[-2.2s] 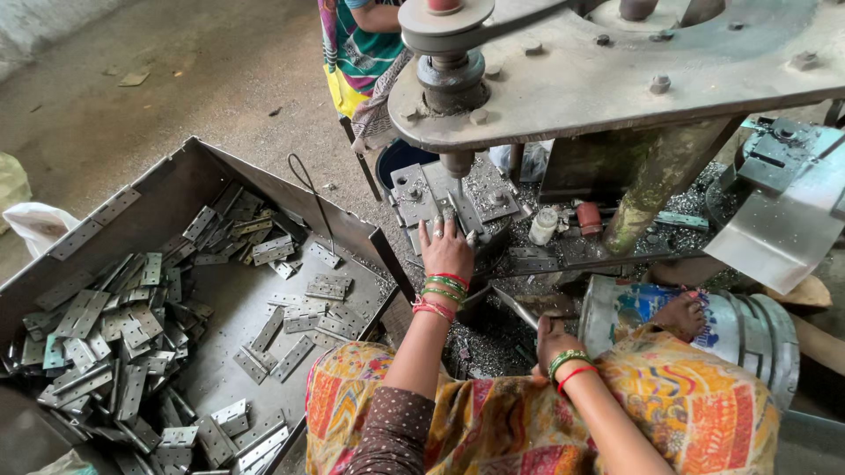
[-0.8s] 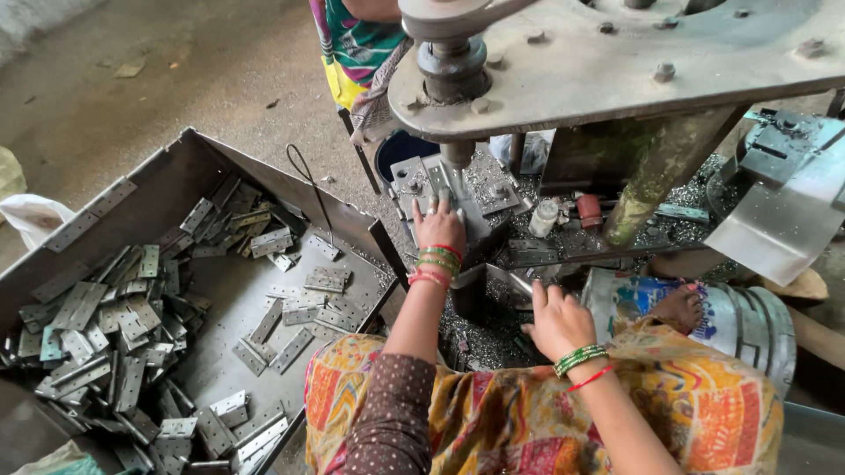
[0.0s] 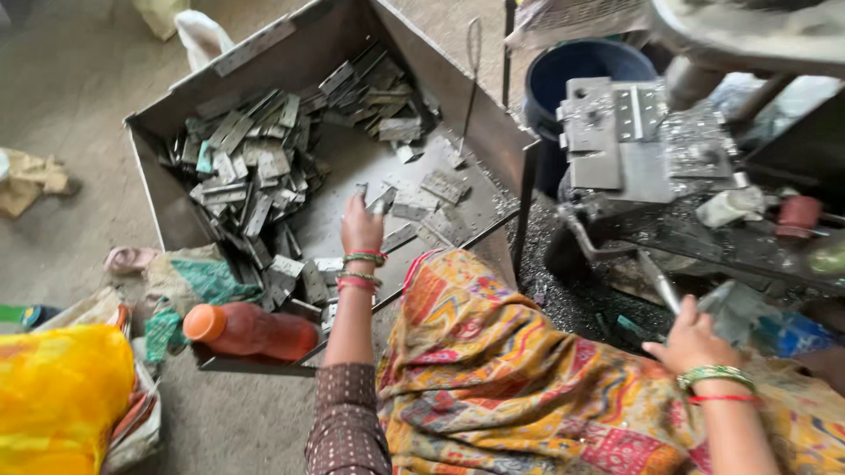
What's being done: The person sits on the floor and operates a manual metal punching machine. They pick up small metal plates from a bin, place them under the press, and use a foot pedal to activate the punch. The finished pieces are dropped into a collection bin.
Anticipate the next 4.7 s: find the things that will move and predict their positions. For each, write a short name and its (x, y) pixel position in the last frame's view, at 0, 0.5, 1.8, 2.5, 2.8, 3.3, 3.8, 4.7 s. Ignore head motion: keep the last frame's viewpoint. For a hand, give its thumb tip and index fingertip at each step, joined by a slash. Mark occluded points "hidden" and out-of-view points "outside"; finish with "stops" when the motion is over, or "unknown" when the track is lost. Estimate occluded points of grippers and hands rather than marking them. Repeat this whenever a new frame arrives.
metal press lever handle: (664, 289) (666, 270) (668, 272) (656, 278) (653, 279) (652, 281) (649, 281) (629, 301)
steel butt hinge: (636, 113) (636, 113) (636, 113) (636, 113) (636, 113) (636, 113) (605, 124) (595, 130)
steel butt hinge: (379, 203) (368, 211) (372, 210) (417, 168) (567, 126) (592, 185) (617, 173) (607, 175)
left hand: (379, 203)/(363, 192) (365, 219)/(366, 204) (373, 222)/(371, 214) (401, 191)/(400, 162) (531, 166)/(541, 144) (583, 222)/(576, 182) (619, 202)/(603, 181) (606, 204)/(588, 202)
right hand: (644, 345)/(695, 291) (670, 308)/(698, 294) (667, 305)/(695, 292) (652, 316)/(684, 289) (651, 320)/(684, 285) (646, 322)/(682, 286) (660, 326)/(676, 291) (622, 350)/(660, 308)

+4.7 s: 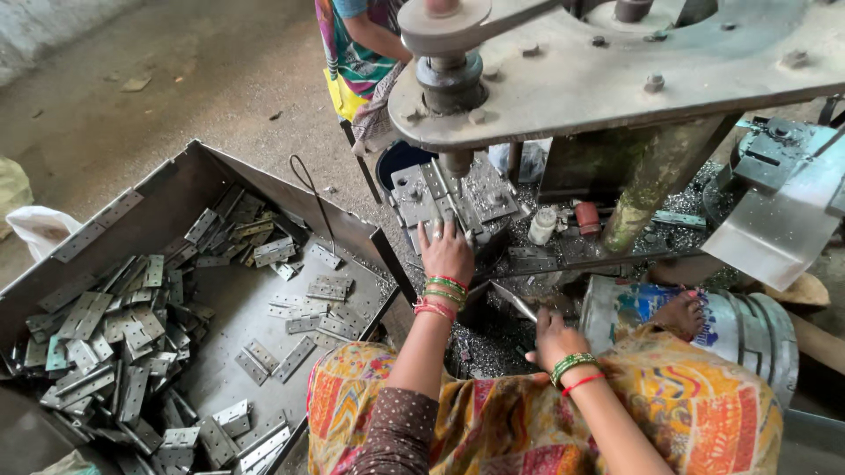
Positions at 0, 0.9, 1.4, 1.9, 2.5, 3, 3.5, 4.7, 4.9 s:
metal press lever handle: (520, 305) (524, 308) (526, 307) (521, 281) (523, 284) (522, 284) (522, 305) (520, 286) (523, 304)
steel butt hinge: (454, 212) (450, 195) (444, 180) (470, 227) (449, 212) (460, 215) (456, 208) (449, 189) (450, 189)
left hand: (468, 233)/(458, 235) (459, 217)/(453, 216) (456, 210)/(454, 211) (473, 254)/(470, 240) (455, 230)/(453, 205) (479, 247)/(465, 246) (470, 236)/(460, 235) (465, 218)/(455, 219) (466, 216)/(455, 215)
right hand: (529, 348)/(545, 302) (532, 358)/(548, 306) (533, 360)/(548, 302) (530, 311)/(539, 279) (529, 311)/(541, 285) (531, 313)/(540, 286) (530, 362)/(546, 303) (526, 334)/(539, 283) (530, 349)/(545, 292)

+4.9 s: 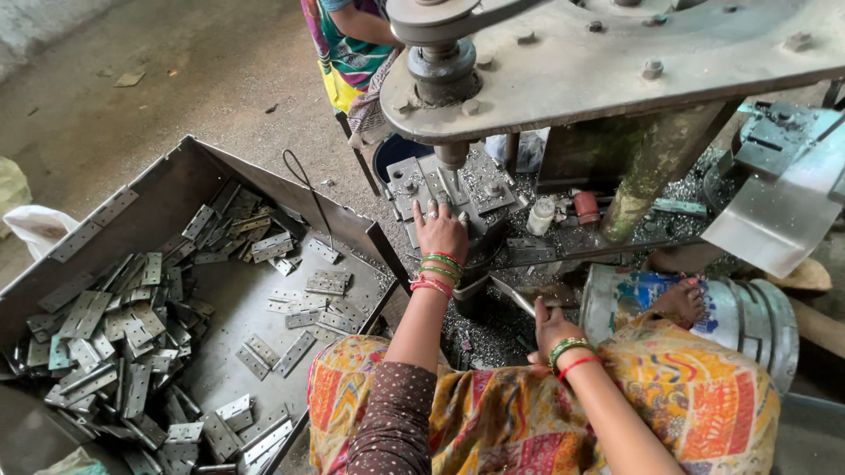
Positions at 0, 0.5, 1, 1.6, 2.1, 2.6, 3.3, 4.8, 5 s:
metal press lever handle: (520, 302) (516, 292) (527, 279) (533, 273) (527, 274) (526, 274) (525, 275) (512, 286) (513, 285)
steel butt hinge: (445, 189) (440, 173) (445, 170) (445, 170) (445, 170) (445, 170) (445, 170) (437, 181) (434, 176)
steel butt hinge: (294, 354) (294, 354) (294, 354) (305, 329) (307, 331) (305, 329) (305, 334) (452, 217) (449, 211)
left hand: (461, 215)/(450, 214) (461, 203)/(449, 209) (407, 253)/(401, 234) (301, 338)/(302, 330) (308, 335)/(303, 329) (313, 335)/(304, 325) (301, 345)/(292, 331) (470, 237)/(452, 219) (465, 232)/(449, 216)
right hand: (528, 347)/(542, 290) (524, 348)/(538, 290) (537, 315)/(545, 280) (544, 303)/(557, 286) (538, 304)/(548, 280) (537, 304)/(545, 277) (534, 304)/(541, 270) (525, 314)/(530, 284) (527, 319)/(530, 282)

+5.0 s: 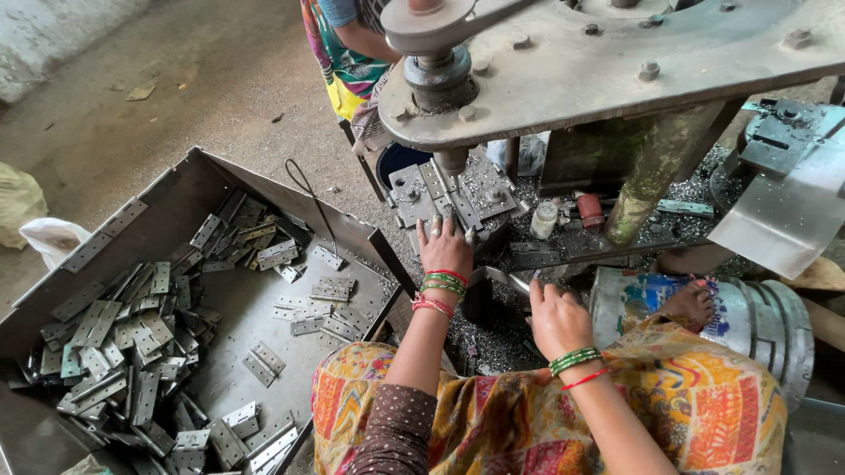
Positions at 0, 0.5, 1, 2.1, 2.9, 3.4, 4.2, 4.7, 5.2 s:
metal press lever handle: (519, 284) (521, 288) (521, 284) (518, 286) (520, 286) (519, 286) (525, 306) (526, 303) (520, 296)
left hand: (470, 232)/(453, 217) (465, 237)/(458, 222) (456, 232)/(453, 226) (463, 227)/(456, 229) (456, 232)/(439, 214) (477, 240)/(459, 231) (469, 235)/(456, 228) (460, 231)/(457, 230) (462, 233)/(459, 236)
right hand: (533, 317)/(535, 280) (536, 330)/(542, 285) (533, 328)/(539, 282) (529, 329)/(533, 285) (531, 320)/(536, 282) (532, 321)/(537, 282) (534, 359)/(548, 295) (540, 353)/(548, 296) (532, 348)/(546, 289)

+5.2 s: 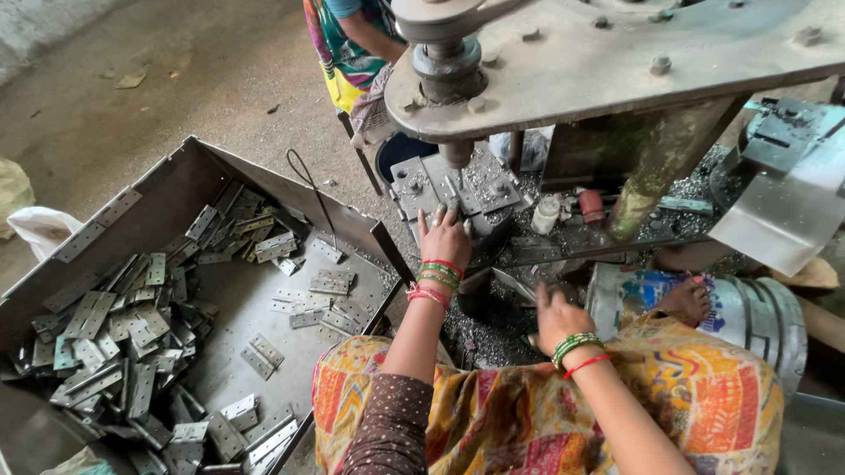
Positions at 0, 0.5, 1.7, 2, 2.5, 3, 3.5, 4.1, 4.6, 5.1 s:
metal press lever handle: (522, 289) (524, 283) (526, 270) (530, 273) (522, 274) (523, 277) (523, 276) (522, 288) stops
steel butt hinge: (454, 198) (450, 184) (448, 174) (448, 174) (448, 174) (448, 174) (445, 177) (438, 177) (432, 170) hidden
steel butt hinge: (331, 281) (331, 281) (345, 268) (347, 266) (324, 252) (426, 212) (460, 209) (452, 210) (447, 200) (444, 187)
left hand: (465, 226)/(461, 229) (464, 218)/(460, 216) (353, 253)/(339, 241) (336, 264)/(339, 249) (321, 270)/(327, 269) (426, 241)/(418, 209) (478, 230)/(462, 229) (462, 235)/(456, 232) (454, 229)/(452, 218) (455, 211)/(451, 213)
right hand: (533, 341)/(547, 282) (535, 329)/(544, 284) (534, 294)/(544, 275) (536, 291)/(545, 275) (528, 297)/(537, 274) (531, 302)/(541, 279) (539, 295)/(539, 276) (540, 317)/(543, 284) (529, 333)/(541, 290) (529, 336)/(542, 287)

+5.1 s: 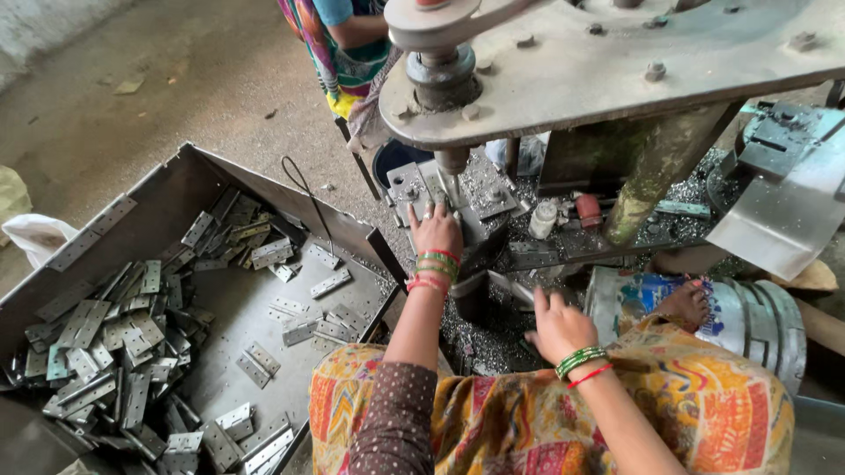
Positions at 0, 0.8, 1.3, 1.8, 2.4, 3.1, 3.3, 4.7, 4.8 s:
steel butt hinge: (444, 189) (477, 244) (444, 211) (441, 233) (456, 209) (453, 212) (450, 202) (445, 190) (440, 182)
left hand: (455, 213)/(450, 214) (476, 269)/(474, 251) (451, 219)/(440, 215) (461, 253)/(435, 238) (470, 228)/(457, 222) (471, 227)/(455, 225) (471, 221)/(457, 227) (453, 229)/(450, 217) (454, 227)/(453, 222)
right hand: (529, 338)/(542, 289) (528, 323)/(537, 281) (531, 320)/(541, 287) (530, 323)/(539, 285) (541, 350)/(548, 294) (529, 352)/(543, 295) (531, 346)/(544, 293) (530, 341)/(543, 289) (529, 338)/(539, 291)

